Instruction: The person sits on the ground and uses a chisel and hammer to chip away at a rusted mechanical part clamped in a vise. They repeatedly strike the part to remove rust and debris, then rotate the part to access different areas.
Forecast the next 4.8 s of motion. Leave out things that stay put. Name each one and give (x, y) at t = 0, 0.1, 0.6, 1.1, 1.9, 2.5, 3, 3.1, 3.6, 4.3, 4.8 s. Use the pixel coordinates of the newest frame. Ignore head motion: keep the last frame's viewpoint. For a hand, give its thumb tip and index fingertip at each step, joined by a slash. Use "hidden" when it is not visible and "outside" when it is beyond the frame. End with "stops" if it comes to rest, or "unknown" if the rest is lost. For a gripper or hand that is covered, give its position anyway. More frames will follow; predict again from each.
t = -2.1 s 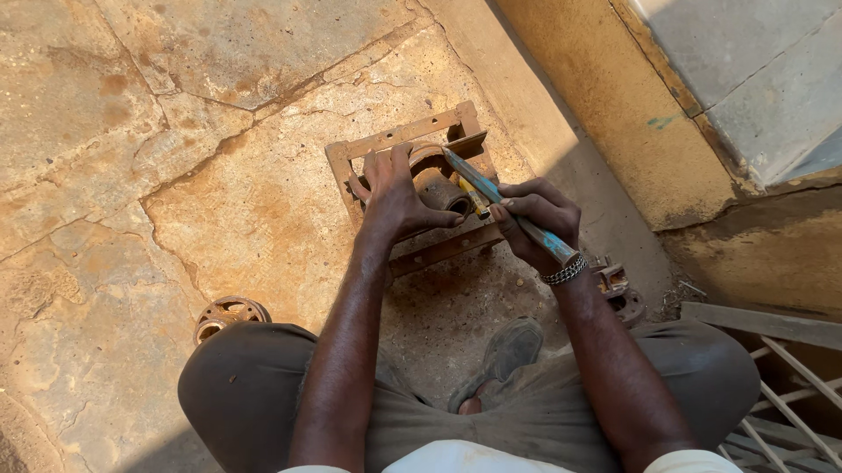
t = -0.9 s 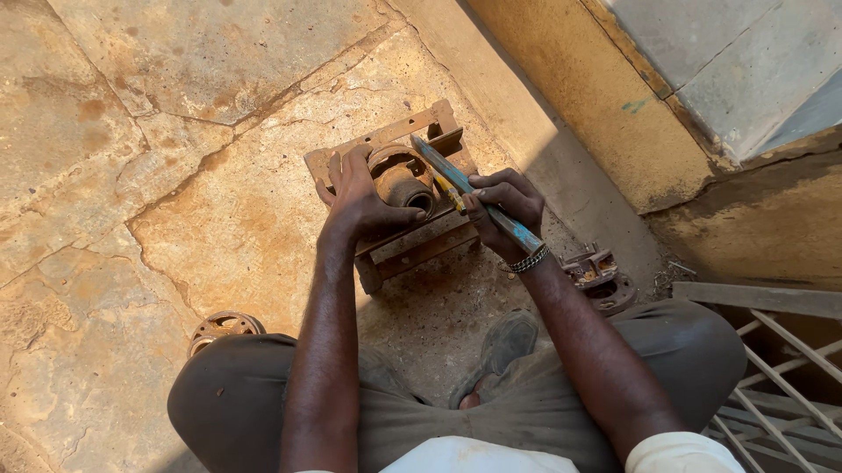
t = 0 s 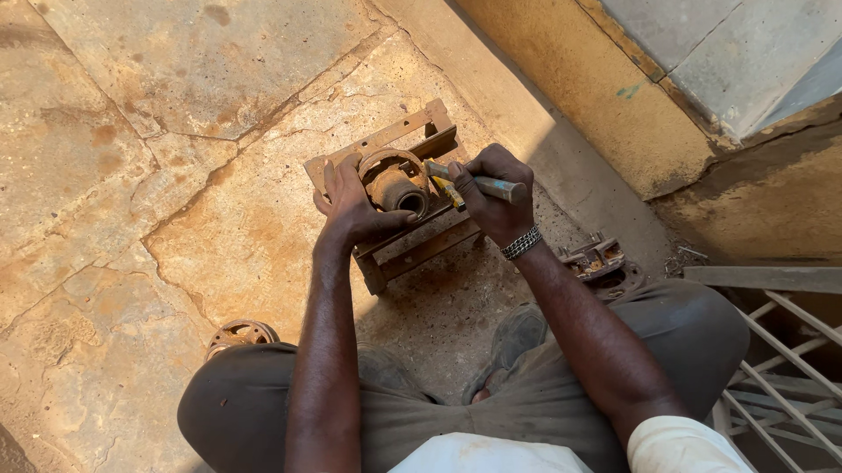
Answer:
rusty round pump casting: (393, 184) (393, 186) (395, 186) (378, 196) (380, 190) stops
blue steel chisel: (474, 181) (476, 178) (466, 201) (449, 199) (469, 193) (441, 213) (456, 201) (460, 197) (437, 214) (441, 210) (451, 203)
left hand: (415, 225)/(356, 159) (413, 226)/(355, 160) (422, 220)/(382, 150) (398, 227)/(350, 172) (396, 224)/(349, 138) (402, 223)/(362, 138) stops
right hand: (451, 164)/(466, 178) (458, 167)/(467, 177) (460, 181)/(461, 191) (440, 189)/(434, 197) (460, 183)/(458, 188) (437, 219)/(435, 210) (448, 199)/(449, 200) (455, 199)/(455, 192) (434, 219)/(436, 216) (438, 210)/(438, 206) (441, 198)/(446, 203)

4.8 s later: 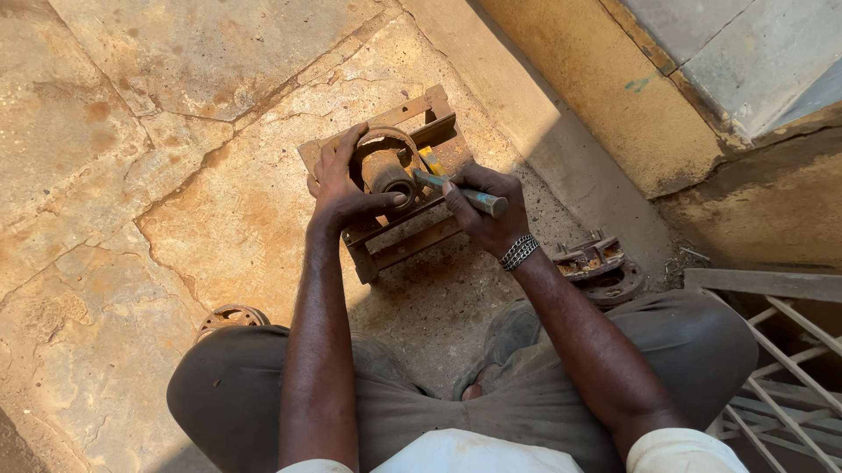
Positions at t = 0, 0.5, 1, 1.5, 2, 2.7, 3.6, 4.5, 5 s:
blue steel chisel: (459, 191) (482, 174) (458, 191) (462, 180) (473, 168) (470, 171) (450, 197) (472, 196) (477, 198)
left hand: (404, 207)/(367, 124) (401, 210)/(367, 127) (405, 204)/(363, 125) (397, 196)/(357, 121) (405, 195)/(357, 128) (406, 193)/(357, 127) (410, 194)/(362, 127) (400, 216)/(350, 125) (425, 214)/(380, 145)
right hand: (449, 184)/(455, 191) (478, 172)/(479, 177) (451, 179)/(461, 185) (452, 169)/(457, 179) (469, 166)/(471, 176) (461, 169)/(468, 181) (446, 199)/(452, 204) (463, 184)/(470, 195) (467, 183)/(474, 194)

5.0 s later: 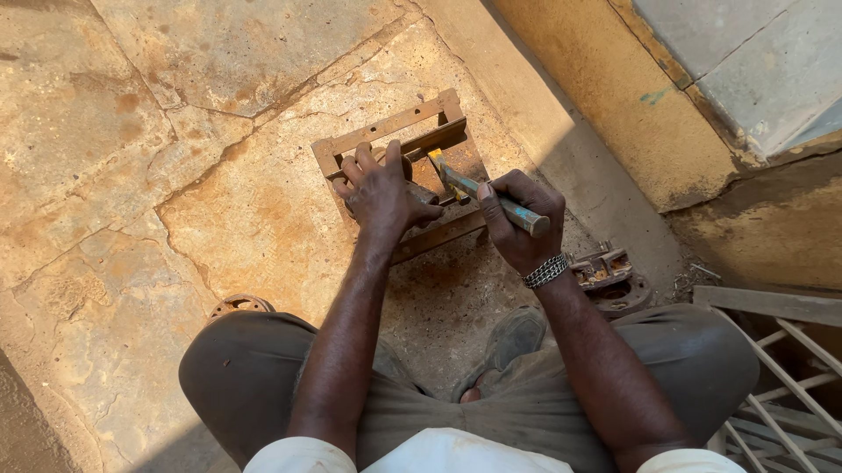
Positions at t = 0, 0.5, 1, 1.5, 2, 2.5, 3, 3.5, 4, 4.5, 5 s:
rusty round pump casting: (408, 181) (420, 163) (411, 165) (398, 168) stops
blue steel chisel: (492, 198) (517, 184) (502, 183) (476, 194) (460, 203) (469, 193) (469, 198) (457, 205) (455, 201) (456, 197) (450, 212)
left hand: (438, 214)/(397, 145) (433, 192)/(390, 127) (430, 191)/(386, 131) (414, 205)/(376, 131) (416, 201)/(379, 127) (415, 198)/(378, 125) (417, 197)/(382, 126) stops
right hand: (482, 183)/(489, 195) (513, 170)/(516, 180) (503, 180)/(502, 181) (474, 202)/(476, 197) (452, 199)/(460, 203) (460, 191)/(465, 200) (466, 193)/(473, 202) (447, 199)/(461, 207) (447, 210)/(458, 213) (451, 216)/(465, 218) (445, 216)/(452, 217)

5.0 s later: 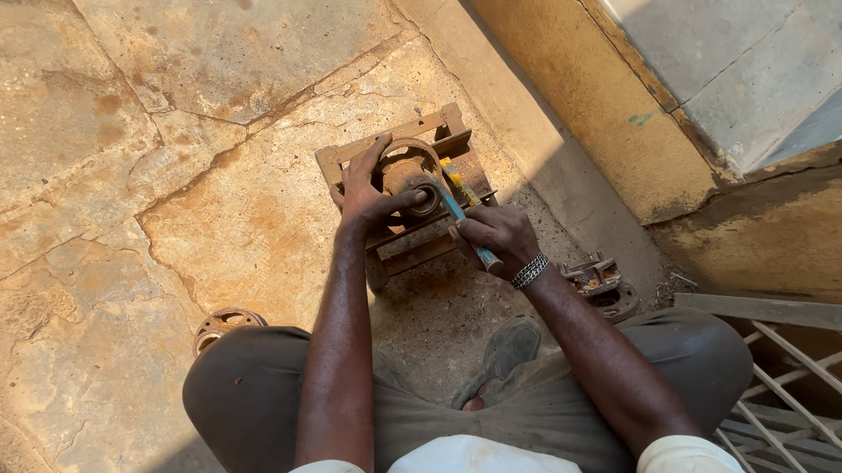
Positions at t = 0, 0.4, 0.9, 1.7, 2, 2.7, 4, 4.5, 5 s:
blue steel chisel: (463, 222) (467, 211) (482, 198) (496, 188) (496, 172) (498, 176) (477, 203) (482, 204) (499, 182)
left hand: (428, 202)/(390, 134) (429, 205)/(392, 134) (421, 199)/(383, 135) (409, 184)/(371, 131) (408, 182)/(371, 131) (413, 177)/(377, 130) (421, 181)/(385, 134) (417, 186)/(380, 138) (413, 181)/(378, 137)
right hand: (458, 226)/(465, 226) (460, 214)/(471, 217) (480, 206)/(485, 208) (495, 191)/(495, 200) (497, 167)/(496, 180) (494, 164)/(495, 180) (476, 187)/(482, 200) (475, 188)/(482, 201) (496, 182)/(497, 193)

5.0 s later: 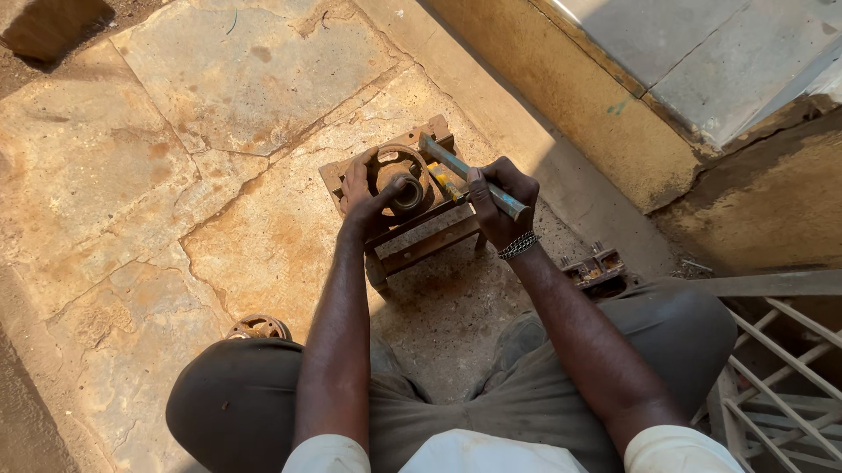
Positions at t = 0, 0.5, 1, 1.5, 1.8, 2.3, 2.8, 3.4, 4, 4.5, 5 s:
blue steel chisel: (474, 177) (454, 197) (446, 192) (449, 200) (441, 203) (443, 201) (469, 189) (459, 198) (476, 178) (456, 203) (466, 198)
left hand: (409, 190)/(377, 155) (408, 184)/(377, 150) (410, 185)/(378, 149) (410, 188)/(379, 151) (410, 186)/(379, 147) (411, 186)/(380, 148) (408, 181)/(378, 146) (409, 180)/(379, 146) (389, 170)/(377, 149) (369, 162)/(366, 150) (377, 164)/(365, 150)
right hand: (470, 177)/(474, 188) (448, 179)/(457, 188) (440, 187)/(450, 197) (441, 200)/(449, 203) (432, 205)/(442, 209) (437, 205)/(449, 208) (461, 179)/(467, 190) (458, 178)/(466, 190) (470, 172)/(477, 186) (453, 187)/(460, 195) (458, 183)/(463, 195)

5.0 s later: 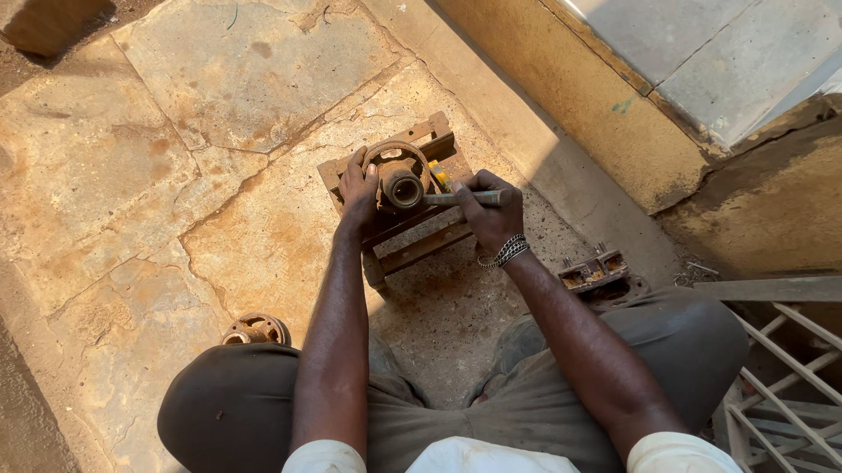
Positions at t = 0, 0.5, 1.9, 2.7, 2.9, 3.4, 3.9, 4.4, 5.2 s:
rusty round pump casting: (396, 179) (394, 176) (400, 187) (416, 182) (416, 176) (421, 170) (406, 184) (411, 169) (429, 189)
blue steel chisel: (464, 198) (469, 194) (541, 166) (538, 166) (531, 173) (611, 228) (525, 240) (559, 245) (527, 273)
left hand: (374, 161)/(363, 147) (378, 171)/(359, 146) (393, 181)/(355, 135) (438, 213)/(419, 146) (436, 210)/(386, 133) (440, 211)/(396, 138) (400, 223)/(406, 149) (405, 216)/(400, 127) (406, 254)/(398, 160)
right hand: (457, 182)/(461, 195) (458, 177)/(462, 190) (560, 141)/(548, 154) (555, 135)/(544, 149) (554, 138)/(546, 152) (655, 143)/(650, 154) (546, 151)/(560, 162) (523, 258)/(522, 249) (482, 178)/(480, 158)

